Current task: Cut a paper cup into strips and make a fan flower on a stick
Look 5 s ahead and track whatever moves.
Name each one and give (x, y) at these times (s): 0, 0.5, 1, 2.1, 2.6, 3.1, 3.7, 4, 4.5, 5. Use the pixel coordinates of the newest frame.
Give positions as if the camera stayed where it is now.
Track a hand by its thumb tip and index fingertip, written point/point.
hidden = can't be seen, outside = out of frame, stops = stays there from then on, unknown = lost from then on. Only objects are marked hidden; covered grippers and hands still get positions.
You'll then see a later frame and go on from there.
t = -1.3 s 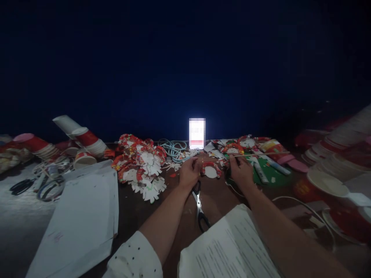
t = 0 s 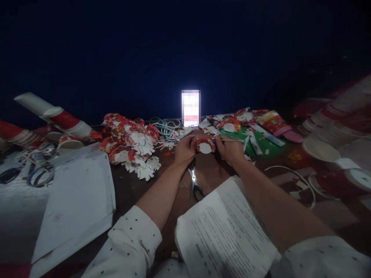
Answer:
thin wooden stick: (231, 140) (225, 154) (212, 156) (210, 157) (210, 158) (217, 154) (219, 156) (217, 159) (230, 151) (239, 141)
left hand: (195, 139)/(196, 137) (190, 139)/(192, 137) (196, 140)/(196, 137) (201, 144)/(195, 138) (196, 149)/(197, 139) (196, 142)/(194, 138) (205, 151)/(197, 136) (202, 149)/(194, 136) (191, 139)/(188, 134) (170, 140)/(172, 131)
right hand: (217, 137)/(218, 140) (211, 138)/(213, 135) (209, 141)/(212, 135) (209, 141)/(210, 135) (208, 142)/(206, 136) (212, 136)/(211, 133) (208, 142)/(210, 138) (206, 144)/(206, 139) (223, 133)/(220, 125) (242, 131)/(242, 120)

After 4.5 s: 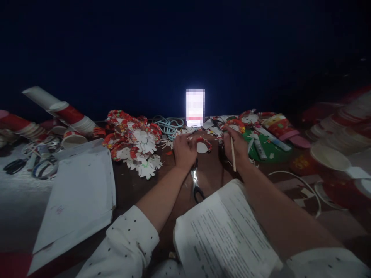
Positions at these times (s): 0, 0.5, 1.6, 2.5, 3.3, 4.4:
thin wooden stick: (233, 154) (242, 144) (218, 150) hidden hidden hidden
dark pen: hidden hidden hidden (214, 146) (222, 144) (218, 147)
left hand: (194, 139)/(191, 134) (172, 139)/(175, 130) (179, 139)/(181, 131) (198, 133)/(199, 137) (183, 133)/(186, 134) (198, 145)/(198, 136)
right hand: (226, 134)/(224, 127) (247, 134)/(247, 122) (223, 131)/(223, 129) (203, 143)/(203, 138) (214, 142)/(218, 132) (210, 145)/(212, 137)

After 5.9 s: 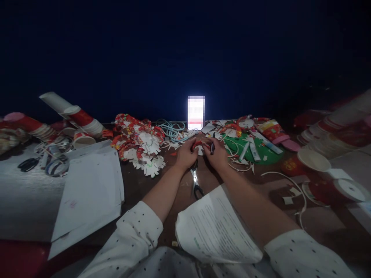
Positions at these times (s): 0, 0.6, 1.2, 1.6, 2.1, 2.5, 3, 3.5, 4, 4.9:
dark pen: (212, 147) (211, 147) (211, 147) (228, 144) (216, 145) (209, 149) (209, 149) (223, 143) (224, 144) (219, 144)
left hand: (197, 148)/(197, 138) (196, 151)/(199, 141) (196, 152)/(200, 141) (189, 143)/(189, 138) (195, 145)/(195, 139) (196, 149)/(199, 141) (195, 149)/(199, 143) (186, 142)/(188, 137) (199, 160)/(200, 158) (200, 158)/(199, 158)
right hand: (204, 145)/(207, 139) (205, 145)/(206, 140) (205, 144)/(205, 139) (224, 138)/(222, 131) (206, 144)/(209, 136) (204, 146)/(202, 139) (205, 146)/(202, 140) (218, 138)/(219, 131) (219, 138)/(216, 132) (213, 140)/(212, 134)

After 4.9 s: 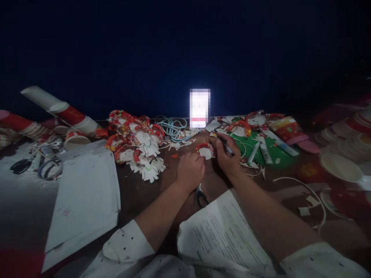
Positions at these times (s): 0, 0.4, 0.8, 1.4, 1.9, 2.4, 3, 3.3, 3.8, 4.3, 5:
dark pen: (226, 147) (225, 147) (226, 149) (222, 153) (221, 153) (219, 153) (218, 153) (219, 153) (218, 153) (218, 153) (226, 152)
right hand: (219, 142)/(218, 134) (221, 146)/(216, 143) (216, 147)/(215, 148) (212, 149)/(212, 151) (211, 150)/(210, 152) (210, 150)/(209, 152) (210, 151)/(209, 151) (209, 151)/(209, 152) (209, 151)/(209, 152) (209, 150)/(208, 151) (215, 149)/(214, 152)

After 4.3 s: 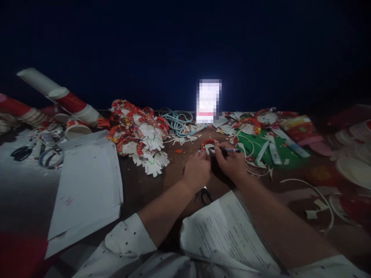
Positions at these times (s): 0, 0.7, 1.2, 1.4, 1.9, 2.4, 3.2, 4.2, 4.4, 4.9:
dark pen: (225, 150) (235, 150) (229, 148) (228, 148) (228, 149) (228, 148) (228, 149) (238, 148) (242, 148) (239, 147)
right hand: (216, 147)/(215, 148) (223, 145)/(221, 148) (221, 145)/(220, 148) (221, 145)/(220, 148) (220, 145)/(219, 147) (220, 145)/(219, 147) (220, 145)/(219, 148) (230, 143)/(227, 143) stops

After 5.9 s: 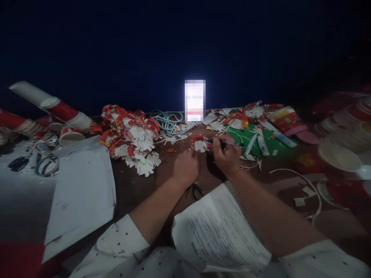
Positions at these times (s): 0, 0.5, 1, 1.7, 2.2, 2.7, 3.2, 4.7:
dark pen: (225, 143) (222, 144) (218, 145) stops
right hand: (216, 139)/(214, 141) (213, 140)/(213, 143) (209, 142)/(209, 146) (206, 144)/(207, 146) stops

